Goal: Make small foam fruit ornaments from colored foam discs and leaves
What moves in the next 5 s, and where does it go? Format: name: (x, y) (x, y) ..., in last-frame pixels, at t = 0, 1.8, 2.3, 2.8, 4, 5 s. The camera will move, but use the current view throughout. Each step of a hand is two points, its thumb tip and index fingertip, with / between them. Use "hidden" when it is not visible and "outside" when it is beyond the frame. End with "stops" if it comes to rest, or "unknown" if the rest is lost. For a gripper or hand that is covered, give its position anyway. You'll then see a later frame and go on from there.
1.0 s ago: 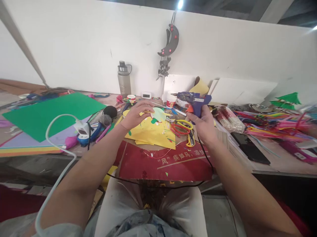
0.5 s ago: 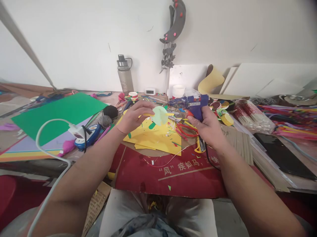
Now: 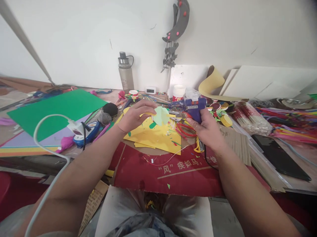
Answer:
pale green disc ornament with foam leaves: (161, 117) (162, 115) (155, 101) (151, 94) (151, 102) (154, 106)
blue hot glue gun: (194, 108) (198, 105) (236, 122) (231, 136) stops
left hand: (151, 114)/(155, 114) (153, 113)/(154, 113) (150, 104)/(145, 97) (147, 99)/(143, 95) (148, 104)/(144, 106) (149, 104)/(145, 108)
right hand: (186, 118)/(186, 103) (188, 114)/(190, 105) (229, 125)/(229, 126) (173, 128)/(172, 130) (168, 128)/(166, 131) (169, 135)/(165, 134)

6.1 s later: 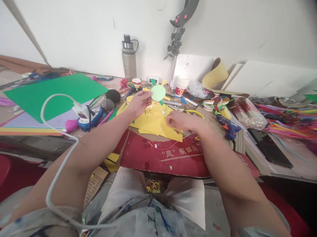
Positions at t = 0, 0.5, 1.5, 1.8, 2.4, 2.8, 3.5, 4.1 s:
pale green disc ornament with foam leaves: (158, 93) (158, 95) (157, 92) (153, 84) (152, 86) (147, 101) (147, 101) (150, 105)
small yellow foam strip: hidden hidden hidden (170, 106) (179, 95) (167, 97) (167, 95) (167, 98)
left hand: (154, 92)/(149, 95) (154, 95)/(150, 95) (153, 91)/(150, 94) (149, 88)/(148, 89) (157, 95)/(153, 94) (156, 96)/(150, 98) (155, 98)/(152, 99) (154, 101)/(150, 100)
right hand: (172, 125)/(170, 128) (174, 125)/(172, 128) (173, 114)/(167, 114) (172, 108)/(173, 106) (171, 97)/(174, 98) (169, 97)/(169, 98) (168, 95)/(169, 96) (168, 98)/(169, 101)

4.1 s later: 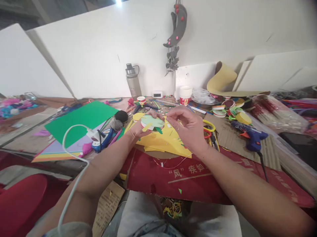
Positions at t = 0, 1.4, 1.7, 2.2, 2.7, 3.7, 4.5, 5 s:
pale green disc ornament with foam leaves: (152, 122) (153, 112) (157, 103) (158, 104) (159, 104) (158, 105) (168, 117) (165, 115)
left hand: (155, 119)/(152, 117) (156, 120)/(157, 115) (155, 111)/(153, 112) (156, 110)/(154, 112) (158, 111)/(155, 113) (156, 111)/(153, 113) (161, 113)/(162, 109) (165, 116)/(160, 115)
right hand: (166, 117)/(167, 119) (162, 122)/(164, 113) (165, 119)/(166, 110) (166, 119)/(165, 109) (166, 118)/(164, 112) (168, 119)/(166, 113) (169, 118)/(174, 110) (175, 106)/(176, 109)

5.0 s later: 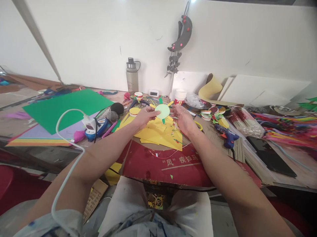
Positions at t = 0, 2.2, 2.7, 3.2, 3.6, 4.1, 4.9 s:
pale green disc ornament with foam leaves: (162, 111) (141, 98) (154, 111) (155, 111) (155, 114) (160, 120) (163, 119)
red pen with translucent barrel: hidden hidden hidden hidden (185, 126) (185, 114) (181, 118)
left hand: (162, 113)/(157, 112) (143, 92)/(142, 92) (157, 106)/(154, 104) (157, 105)/(155, 104) (159, 109)/(157, 107) (166, 115)/(163, 112) (168, 115)/(166, 113)
right hand: (173, 104)/(172, 107) (210, 104)/(214, 100) (199, 107)/(200, 105) unknown

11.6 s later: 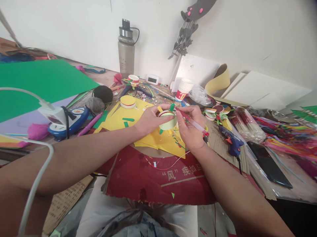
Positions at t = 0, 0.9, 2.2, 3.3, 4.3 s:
pale green disc ornament with foam leaves: (167, 120) (168, 121) (168, 122) (167, 121) (156, 103)
red pen with translucent barrel: (192, 122) (193, 122) (193, 122) (193, 121) (177, 120)
left hand: (176, 117)/(175, 109) (177, 119)/(176, 109) (177, 119)/(176, 110) (177, 119)/(176, 110) (159, 97)/(155, 96)
right hand: (177, 112)/(178, 111) (177, 112)/(178, 112) (178, 112)/(178, 111) (178, 111)/(179, 111) (177, 118)/(172, 114)

